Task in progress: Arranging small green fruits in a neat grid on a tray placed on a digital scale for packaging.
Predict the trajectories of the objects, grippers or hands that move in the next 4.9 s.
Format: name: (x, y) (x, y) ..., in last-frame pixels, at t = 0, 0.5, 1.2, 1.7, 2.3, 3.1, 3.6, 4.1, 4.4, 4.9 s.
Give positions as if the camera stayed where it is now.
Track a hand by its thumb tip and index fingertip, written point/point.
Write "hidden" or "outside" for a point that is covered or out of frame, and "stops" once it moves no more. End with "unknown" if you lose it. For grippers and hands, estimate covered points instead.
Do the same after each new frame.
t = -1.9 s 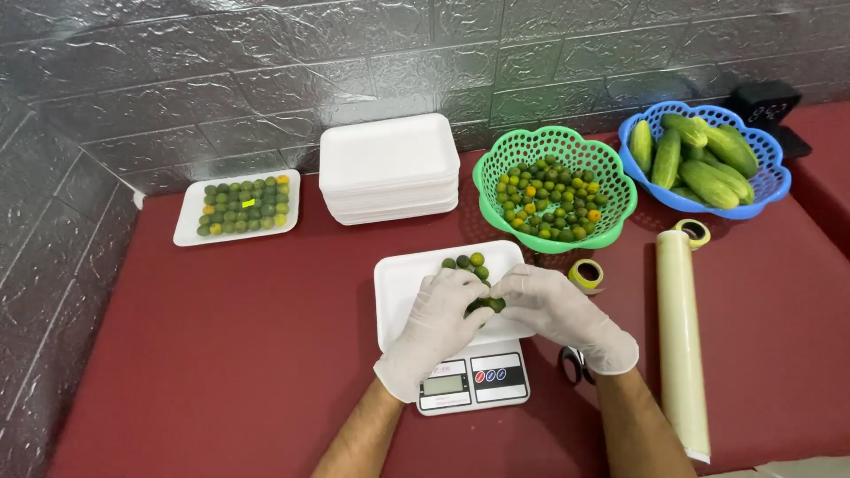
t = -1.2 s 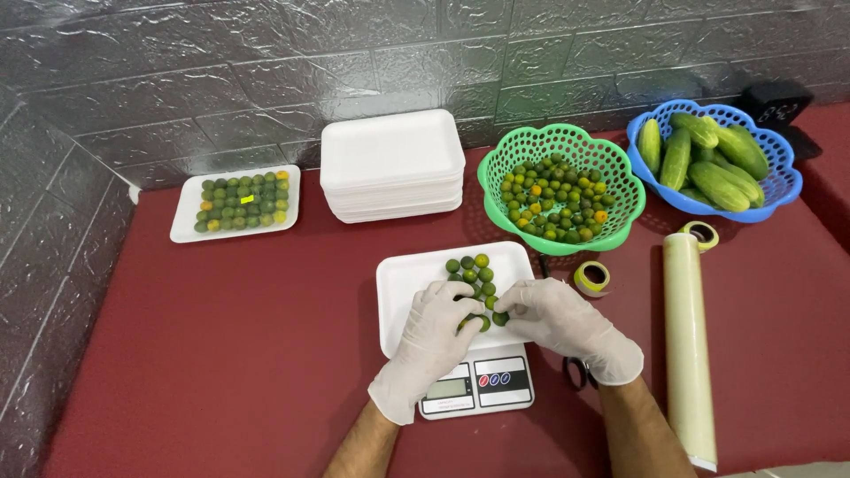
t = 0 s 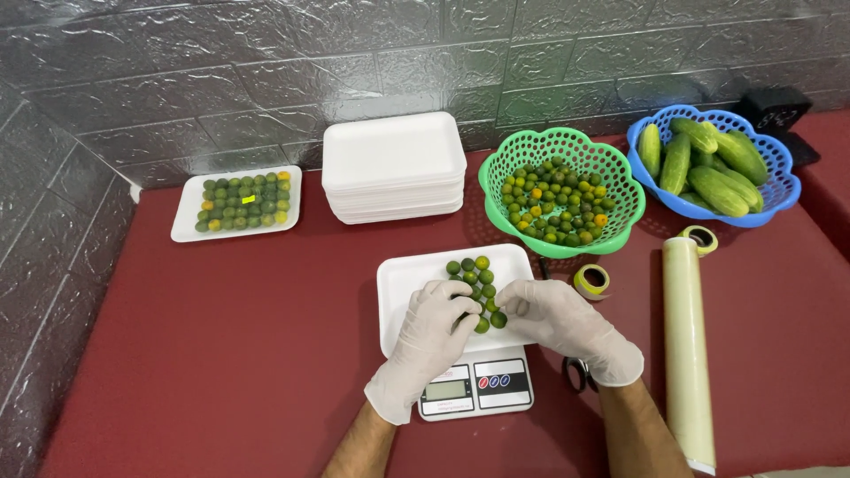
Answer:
small green citrus fruit: hidden hidden hidden hidden hidden hidden (524, 211) (502, 239) (499, 255) (497, 260)
left hand: (479, 317)/(476, 317) (475, 316)/(472, 317) (493, 256)/(495, 252) (535, 210)/(538, 209) (536, 230)/(543, 232) (537, 208)/(545, 207) (517, 214)/(524, 203) (493, 246)/(500, 234) (480, 248)/(489, 249) (477, 254)/(488, 250)
right hand: (507, 331)/(495, 312) (504, 334)/(494, 316) (570, 221)/(561, 205) (573, 211)/(566, 199) (575, 232)/(561, 225) (571, 209)/(560, 195) (532, 220)/(525, 198) (506, 250)/(500, 224) (503, 267)/(493, 247) (500, 271)/(493, 250)

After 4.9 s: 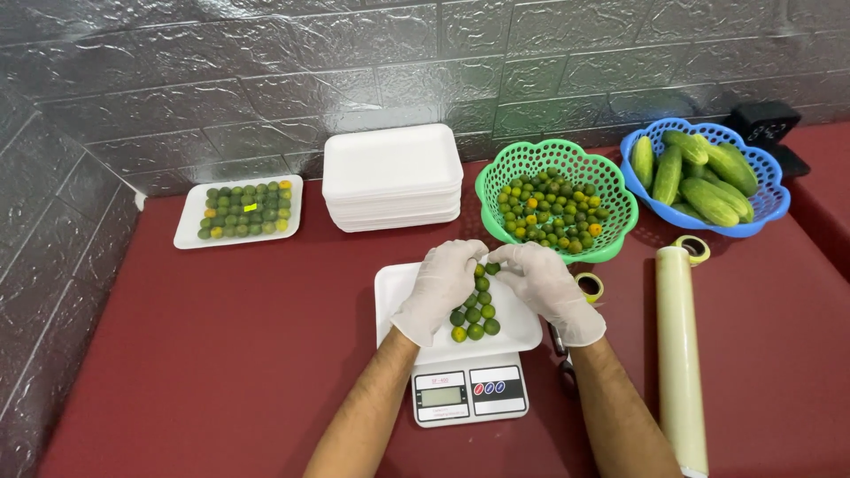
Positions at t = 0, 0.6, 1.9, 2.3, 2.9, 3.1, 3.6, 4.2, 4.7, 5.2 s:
left hand: (472, 262)/(483, 259) (475, 264)/(487, 257) (522, 218)/(533, 213) (527, 226)/(532, 233) (534, 231)/(536, 230) (534, 230)/(537, 229) (534, 233)/(538, 230) (534, 233)/(538, 230) (540, 229)/(540, 225) (540, 229)/(544, 224)
right hand: (495, 279)/(488, 258) (494, 282)/(488, 259) (574, 221)/(569, 206) (559, 231)/(549, 222) (578, 242)/(562, 233) (574, 237)/(562, 235) (575, 203)/(570, 199) (573, 224)/(562, 200) (573, 230)/(567, 217) (588, 240)/(566, 233)

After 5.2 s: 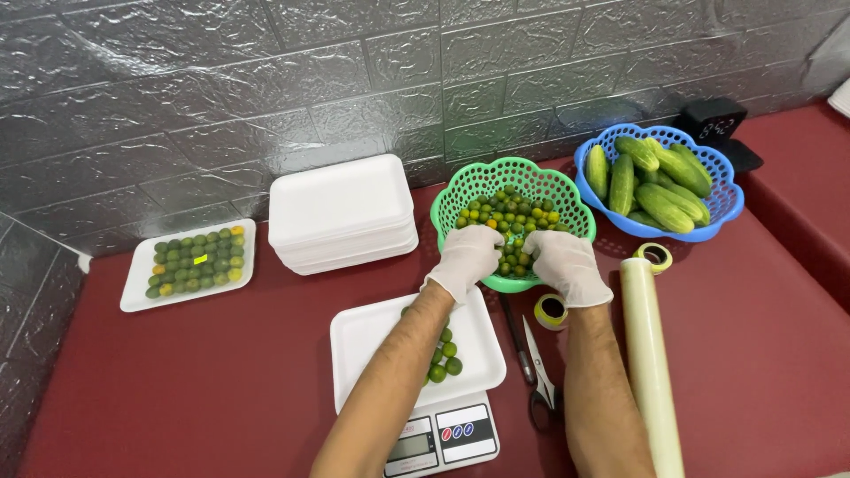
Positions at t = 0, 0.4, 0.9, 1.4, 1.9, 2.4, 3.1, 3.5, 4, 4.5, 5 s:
small olive-green citrus fruit: hidden hidden hidden hidden (486, 249) (463, 286) (459, 312) stops
left hand: (499, 253)/(504, 246) (499, 253)/(502, 246) (491, 254)/(499, 246) (495, 253)/(495, 246) (482, 261)/(477, 256) (460, 298)/(461, 283) (436, 311)/(442, 299) (437, 317)/(440, 303) (437, 318)/(439, 303) (438, 318)/(439, 304) (428, 312)/(433, 302)
right hand: (549, 259)/(528, 252) (529, 229)/(523, 223) (527, 248)/(512, 240) (526, 243)/(514, 233) (499, 258)/(489, 243) (465, 298)/(459, 276) (461, 318)/(454, 308) (461, 328)/(456, 316) (461, 333)/(458, 312) (462, 331)/(456, 310) (466, 323)/(455, 300)

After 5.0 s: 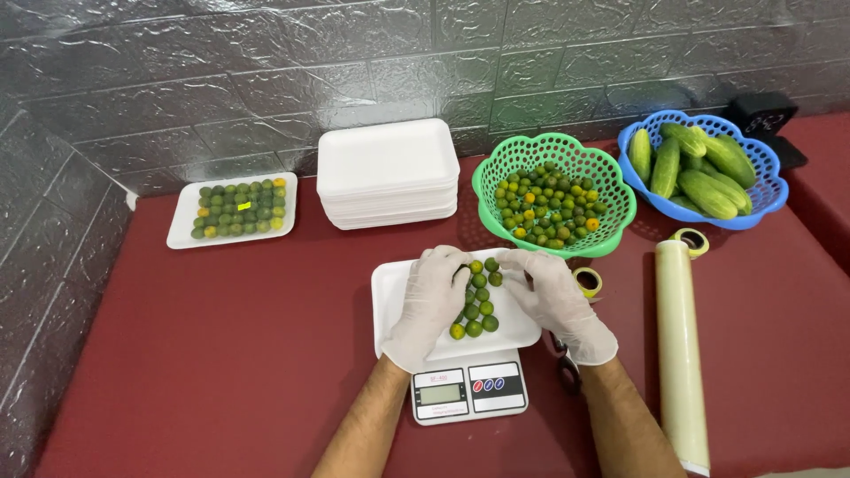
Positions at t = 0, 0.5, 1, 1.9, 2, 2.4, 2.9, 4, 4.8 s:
left hand: (466, 273)/(472, 264) (449, 265)/(461, 255) (449, 265)/(461, 257) (447, 268)/(457, 258) (447, 268)/(457, 258) (452, 256)/(463, 244) (510, 206)/(522, 196) (526, 208)/(528, 200) (537, 193)/(545, 186)
right hand: (504, 286)/(496, 262) (508, 278)/(496, 257) (508, 275)/(499, 252) (493, 290)/(490, 258) (493, 292)/(492, 257) (544, 229)/(539, 210) (584, 184)/(582, 172) (564, 215)/(556, 200) (593, 200)/(568, 186)

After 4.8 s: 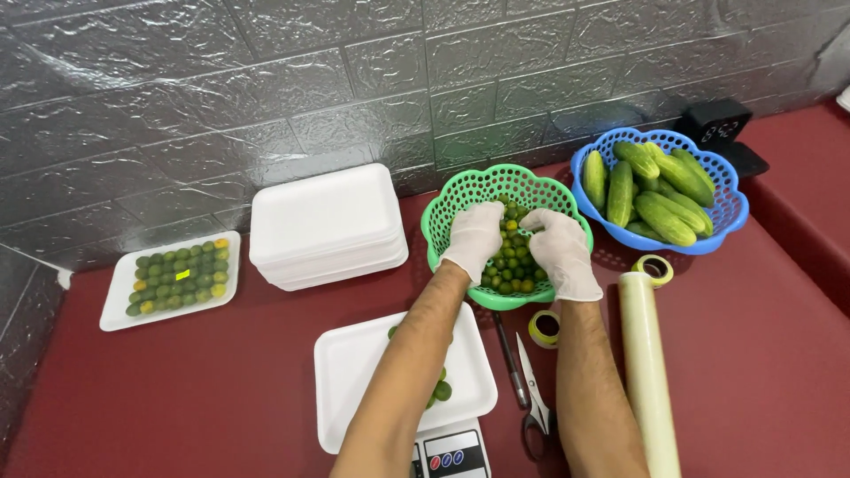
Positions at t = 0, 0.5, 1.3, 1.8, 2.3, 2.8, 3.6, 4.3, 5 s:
small green citrus fruit: hidden hidden (467, 274) (456, 323) (451, 350) stops
left hand: (491, 230)/(500, 221) (501, 235)/(508, 224) (476, 288)/(466, 267) (451, 333)/(452, 313) (444, 355)/(446, 345) (430, 356)/(434, 348) (423, 360)/(428, 352) (427, 343)/(432, 330) (470, 240)/(478, 234)
right hand: (547, 236)/(521, 222) (559, 223)/(536, 211) (484, 286)/(470, 265) (456, 343)/(454, 318) (458, 361)/(453, 352) (457, 367)/(455, 359) (457, 368)/(455, 355) (487, 317)/(479, 304) (530, 234)/(524, 221)

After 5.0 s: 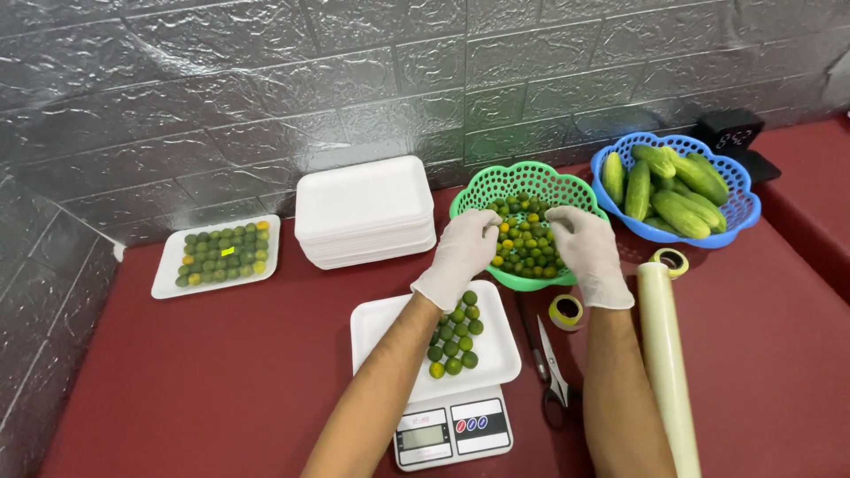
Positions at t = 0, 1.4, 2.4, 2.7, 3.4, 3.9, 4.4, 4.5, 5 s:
small dark green citrus fruit: hidden hidden (496, 239) (479, 270) (479, 333) (479, 345) stops
left hand: (495, 226)/(502, 221) (517, 222)/(519, 217) (489, 249)/(499, 227) (478, 280)/(480, 262) (478, 339)/(475, 327) (473, 354)/(469, 340) (454, 353)/(457, 342) stops
right hand: (552, 222)/(546, 210) (538, 237)/(533, 221) (501, 245)/(501, 229) (483, 283)/(477, 260) (482, 349)/(478, 331) (481, 357)/(474, 340) stops

